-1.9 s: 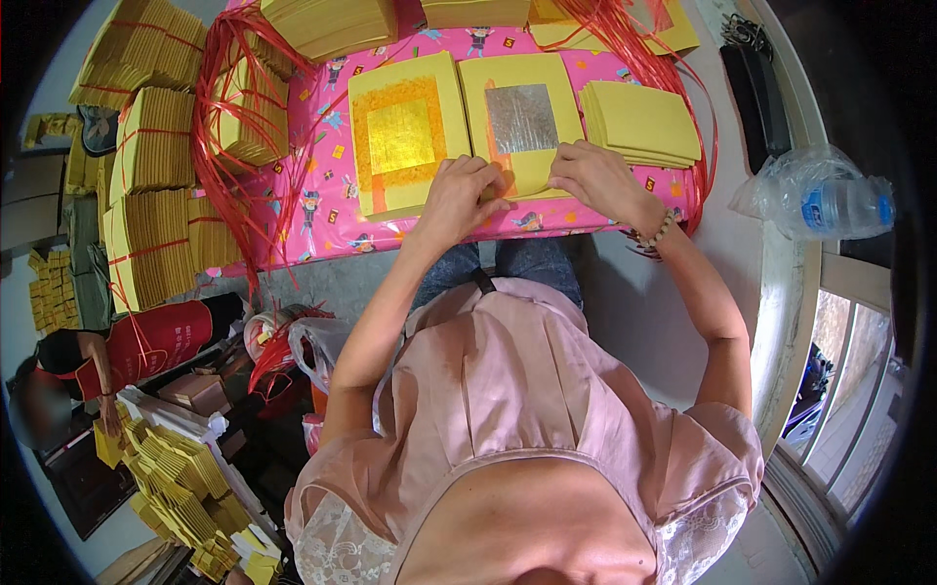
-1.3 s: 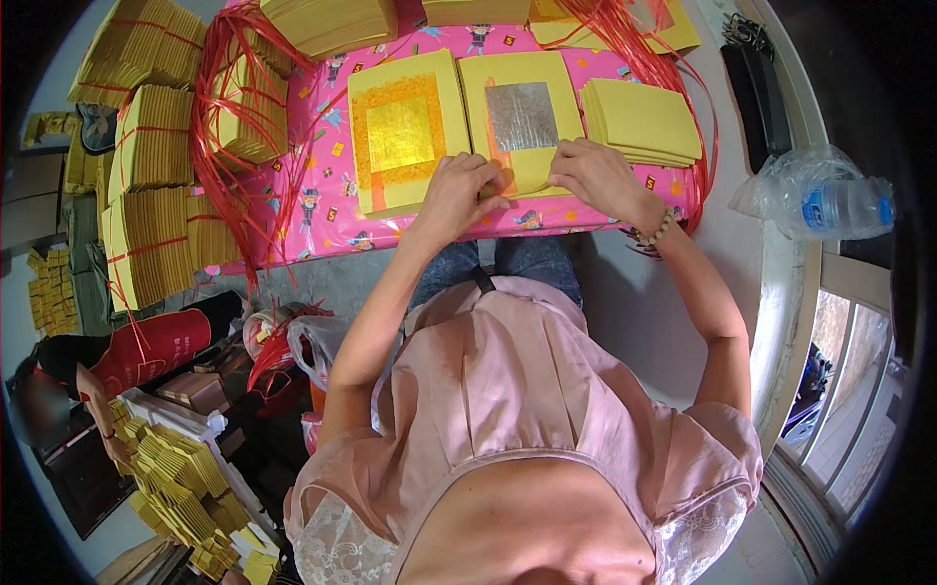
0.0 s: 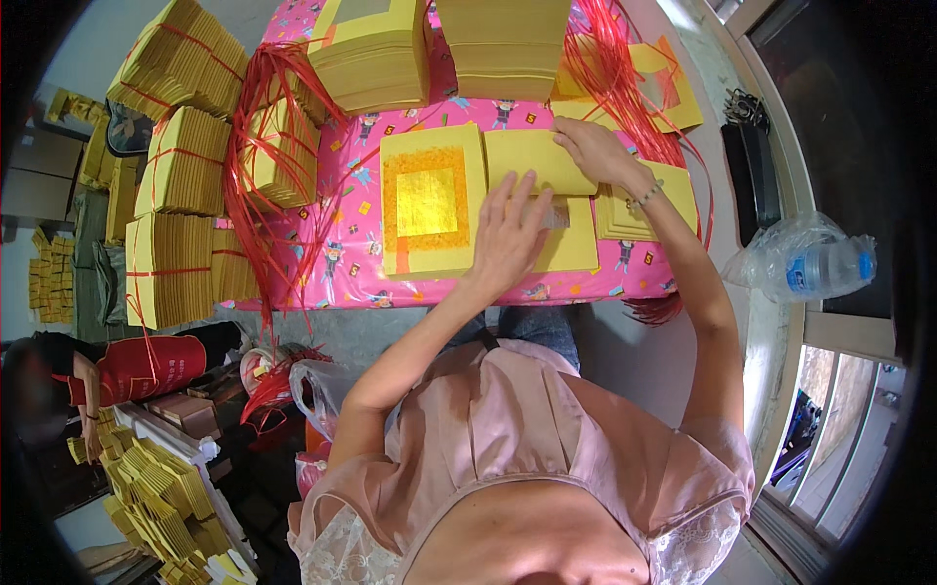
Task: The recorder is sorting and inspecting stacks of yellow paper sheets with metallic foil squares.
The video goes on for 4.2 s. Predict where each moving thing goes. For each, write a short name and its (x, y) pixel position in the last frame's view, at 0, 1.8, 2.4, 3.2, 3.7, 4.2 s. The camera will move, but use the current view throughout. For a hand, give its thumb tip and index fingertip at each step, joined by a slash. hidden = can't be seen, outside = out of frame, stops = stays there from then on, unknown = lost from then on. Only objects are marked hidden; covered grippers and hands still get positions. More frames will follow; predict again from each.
left hand: (540, 230)/(548, 191) (566, 224)/(546, 174) (566, 229)/(546, 175) (551, 234)/(516, 189) (542, 231)/(513, 187) (530, 201)/(516, 180)
right hand: (557, 138)/(561, 135) (531, 134)/(527, 129) (556, 195)/(559, 183) (542, 190)/(557, 181) (536, 193)/(555, 182) (545, 191)/(548, 177)

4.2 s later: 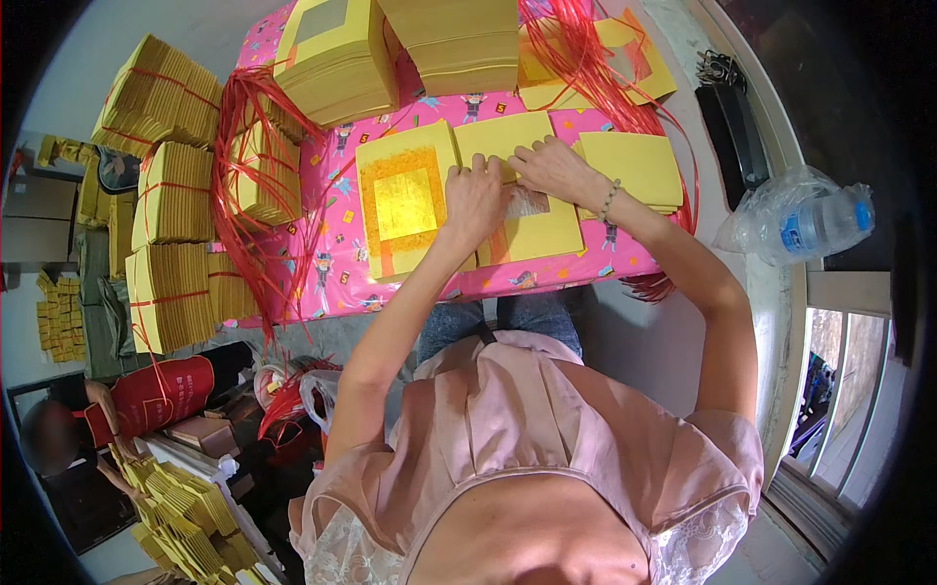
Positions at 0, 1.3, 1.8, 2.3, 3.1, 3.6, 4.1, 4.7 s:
yellow paper sheets with silver foil: (504, 142) (536, 118) (633, 161) (622, 171) stops
yellow paper sheets with silver foil: hidden (531, 194) (531, 194) (531, 194) (531, 194) (517, 194) (510, 196) (510, 197)
left hand: (509, 190)/(492, 172) (505, 153)/(482, 115) (592, 153)/(573, 133) (584, 167)/(569, 152) (570, 168)/(558, 153) (506, 267)/(504, 234) (491, 266)/(495, 242) (496, 261)/(490, 247)
right hand: (524, 178)/(525, 164) (571, 117)/(579, 102) (672, 169)/(671, 156) (661, 177)/(662, 165) (670, 174)/(664, 162) (558, 241)/(552, 226) (546, 257)/(545, 243) (542, 247)/(548, 241)

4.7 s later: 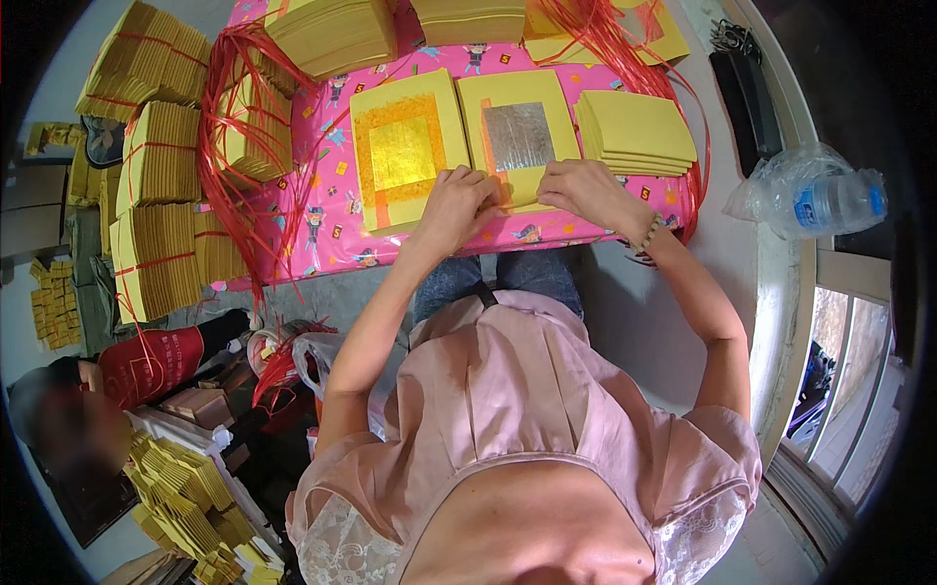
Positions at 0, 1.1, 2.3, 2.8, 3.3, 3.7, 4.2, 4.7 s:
yellow paper sheets with silver foil: (518, 139) (459, 97) (397, 123) (455, 158) (523, 171) (518, 155) (525, 162) (533, 168)
left hand: (498, 213)/(492, 198) (422, 151)/(413, 134) (370, 164)/(350, 148) (443, 165)/(434, 129) (509, 159)/(510, 129) (515, 148)/(501, 127) (521, 144)/(519, 121) (522, 153)/(508, 116)
right hand: (547, 200)/(553, 195) (556, 61)/(555, 44) (487, 87)/(482, 76) (523, 92)/(504, 87) (542, 131)/(514, 132) (541, 149)/(540, 119) (547, 161)/(550, 129) (551, 170)/(555, 134)

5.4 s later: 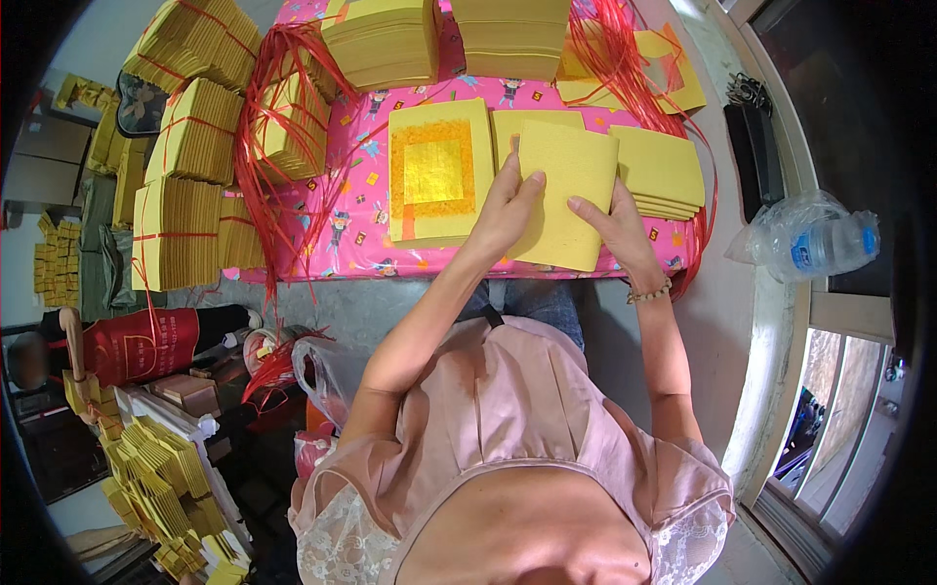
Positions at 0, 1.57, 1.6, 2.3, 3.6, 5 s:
yellow paper sheets with silver foil: (562, 195) (568, 221) (569, 221) (568, 204) (660, 160) (647, 173)
left hand: (541, 172)/(543, 153) (537, 198)/(543, 176) (538, 199)/(544, 178) (534, 183)/(535, 161) (626, 138)/(611, 115) (610, 144)/(596, 132)
right hand: (569, 199)/(575, 169) (596, 204)/(586, 212) (595, 207)/(584, 212) (579, 245)/(573, 251) (693, 179)/(689, 182) (650, 191)/(653, 180)

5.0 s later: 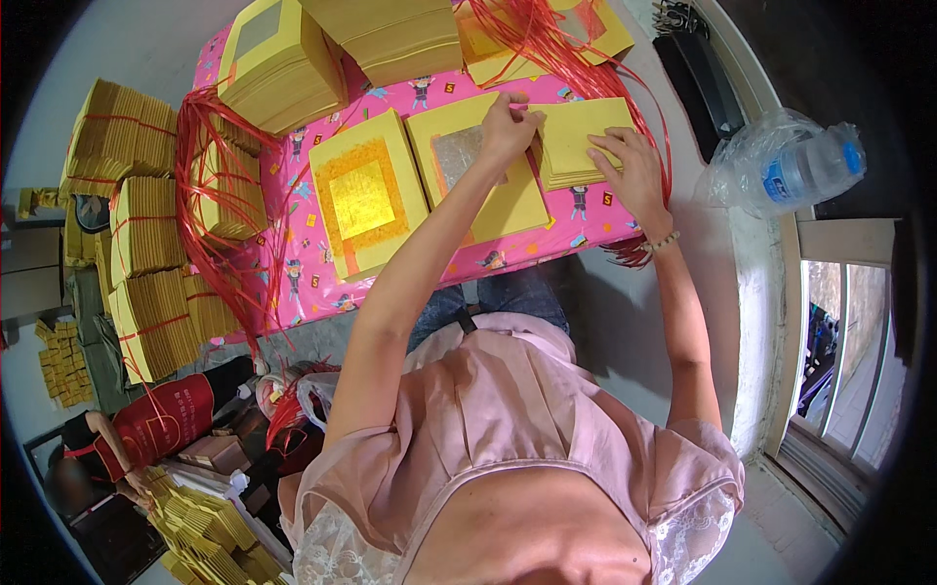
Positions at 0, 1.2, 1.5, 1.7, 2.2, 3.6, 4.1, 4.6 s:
yellow paper sheets with silver foil: (584, 136) (593, 118) stops
yellow paper sheets with silver foil: (468, 164) (474, 163) (473, 163) (473, 163) (473, 163) (470, 127) stops
left hand: (542, 114)/(525, 105) (460, 250)/(458, 223) (464, 248)/(456, 228) (464, 248)/(455, 227) (464, 249)/(456, 228) (487, 203)/(479, 157) (494, 186)/(478, 139) (494, 185)/(480, 138)
right hand: (595, 153)/(596, 140) (510, 234)/(508, 221) (507, 228)/(511, 217) (506, 226)/(512, 215) (506, 225)/(512, 215) (470, 98)/(473, 93) (459, 100)/(460, 99) (458, 105)/(459, 101)

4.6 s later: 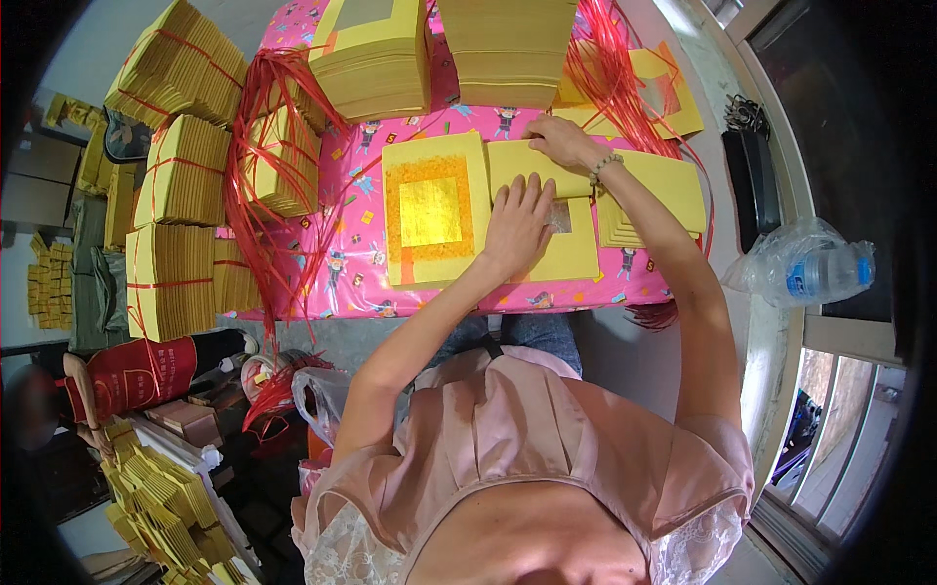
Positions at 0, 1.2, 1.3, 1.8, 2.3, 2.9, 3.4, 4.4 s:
yellow paper sheets with silver foil: (537, 167) (534, 166) (531, 166) (532, 165) (539, 168) (537, 161) (557, 195) (592, 204)
left hand: (550, 228)/(550, 182) (562, 232)/(550, 185) (562, 233)/(548, 184) (549, 240)/(525, 191) (527, 210)/(520, 196) (522, 200)/(519, 190) (524, 180)/(513, 148) (576, 182)/(573, 176)
right hand: (530, 143)/(530, 139) (570, 204)/(576, 198) (568, 203)/(572, 195) (565, 198)/(567, 192) (552, 222)/(553, 220) (547, 175)/(545, 177) (579, 213)/(586, 199) (613, 230)/(600, 219)

